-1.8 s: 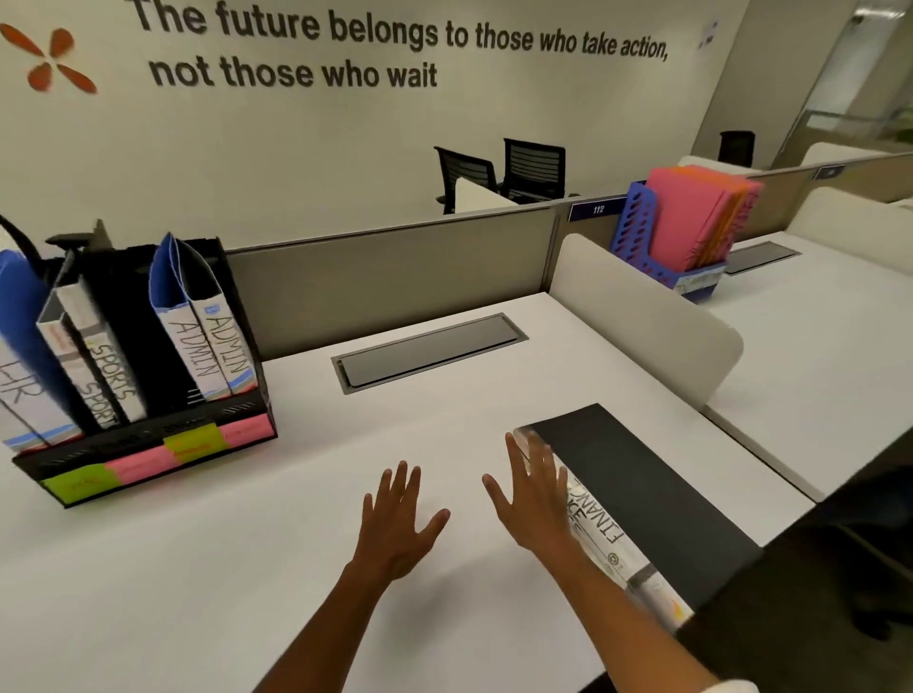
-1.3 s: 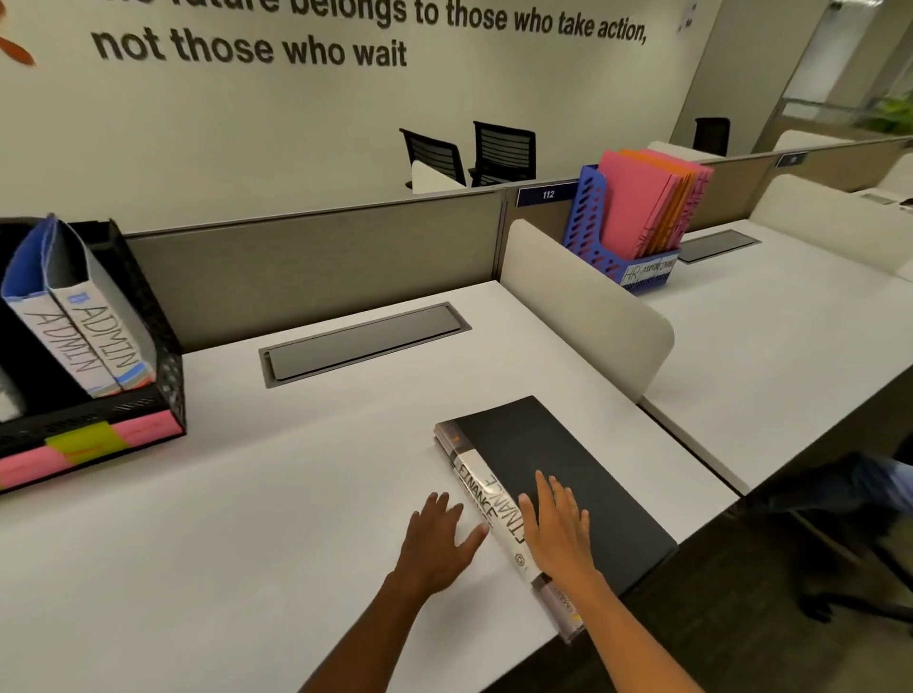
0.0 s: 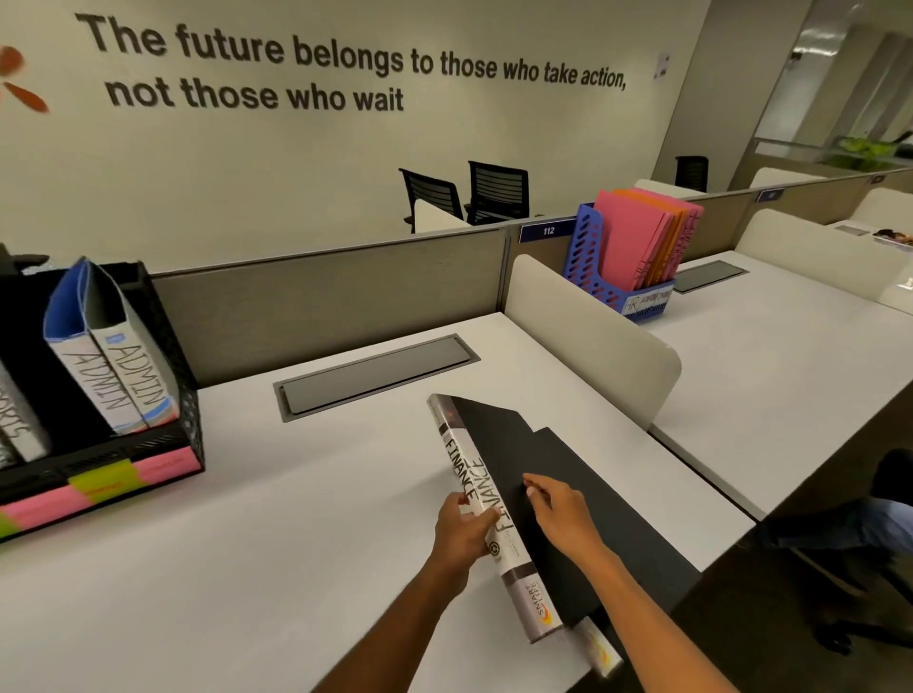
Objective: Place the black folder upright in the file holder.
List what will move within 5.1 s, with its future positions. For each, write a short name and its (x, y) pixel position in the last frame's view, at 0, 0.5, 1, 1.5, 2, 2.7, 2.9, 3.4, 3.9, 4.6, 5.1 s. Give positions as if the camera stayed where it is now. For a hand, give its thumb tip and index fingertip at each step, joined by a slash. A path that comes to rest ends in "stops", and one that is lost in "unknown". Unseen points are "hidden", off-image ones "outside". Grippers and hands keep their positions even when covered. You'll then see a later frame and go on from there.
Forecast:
black Finance folder: (506, 507) (364, 448) (199, 393) (108, 388) outside outside outside outside outside outside outside
left hand: (498, 509)/(478, 496) (352, 470)/(342, 456) (216, 478)/(204, 459) (171, 509)/(96, 454) (60, 543)/(29, 508) (19, 514)/outside (1, 519)/outside stops
right hand: (528, 490)/(523, 474) (350, 433)/(359, 412) (120, 444)/(205, 376) (70, 458)/(126, 415) outside outside outside outside outside outside/(9, 328) outside

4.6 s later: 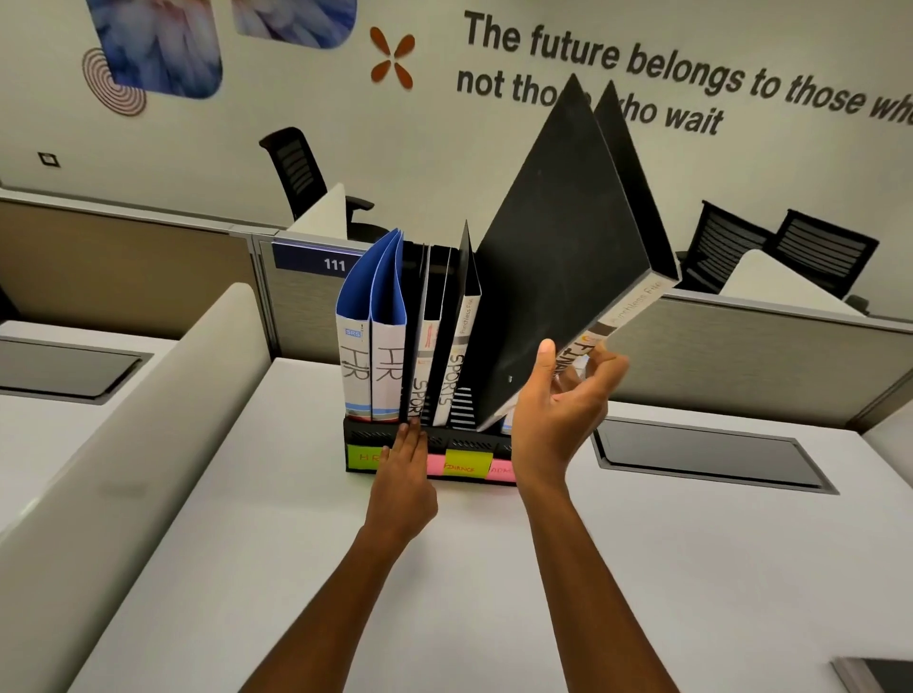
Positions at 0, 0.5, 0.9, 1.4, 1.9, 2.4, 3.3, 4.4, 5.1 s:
black Finance folder: (564, 264) (638, 241) (543, 266) (497, 308) (470, 321) (480, 331) (482, 344) stops
left hand: (422, 475)/(418, 423) (423, 474)/(421, 423) (423, 475)/(422, 424) (426, 473)/(420, 423) (436, 478)/(423, 424) (430, 478)/(421, 423) (448, 497)/(425, 442) outside/(741, 632) outside
right hand: (552, 341)/(582, 347) (603, 337)/(640, 350) (528, 319)/(555, 319) (473, 362)/(497, 352) (455, 388)/(475, 360) (460, 387)/(469, 375) (483, 474)/(503, 436) outside outside

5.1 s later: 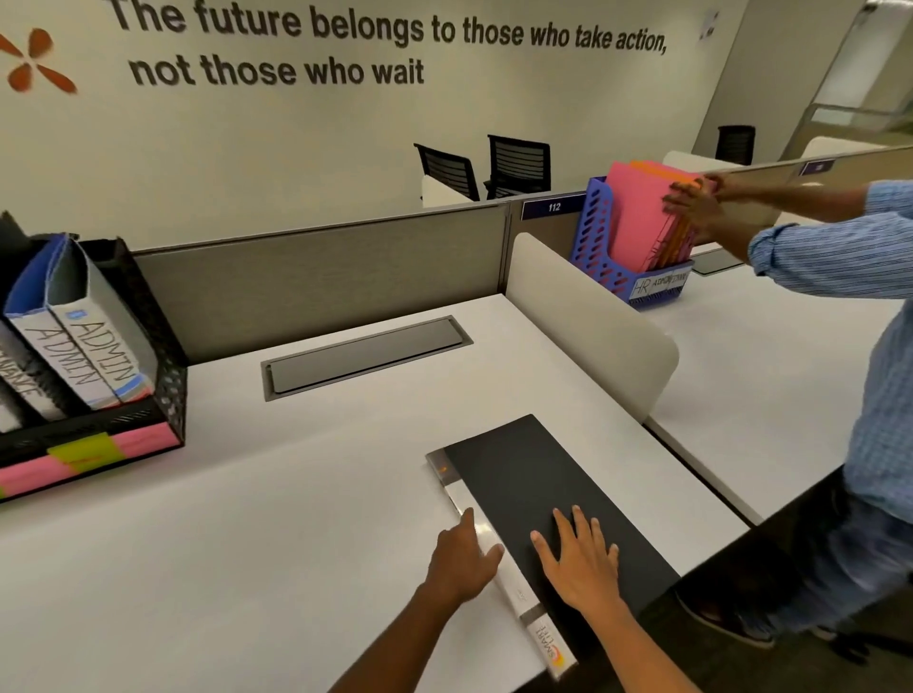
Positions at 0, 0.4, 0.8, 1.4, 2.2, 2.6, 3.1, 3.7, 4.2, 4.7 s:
black Finance folder: (553, 532) (555, 524) (533, 516) (393, 433) (79, 365) outside outside outside outside (9, 327)
left hand: (504, 543)/(470, 508) (497, 521)/(458, 509) (493, 517)/(481, 508) (382, 459)/(368, 447) (152, 461)/(117, 417) (29, 505)/(13, 473) (31, 485)/(5, 449) (37, 492)/(19, 442) (26, 492)/(6, 434) (41, 481)/(2, 434)
right hand: (535, 532)/(559, 507) (533, 519)/(553, 503) (545, 487)/(542, 501) (347, 422)/(391, 391) (69, 408)/(97, 393) outside outside outside outside/(3, 341) (44, 389)/(51, 383)

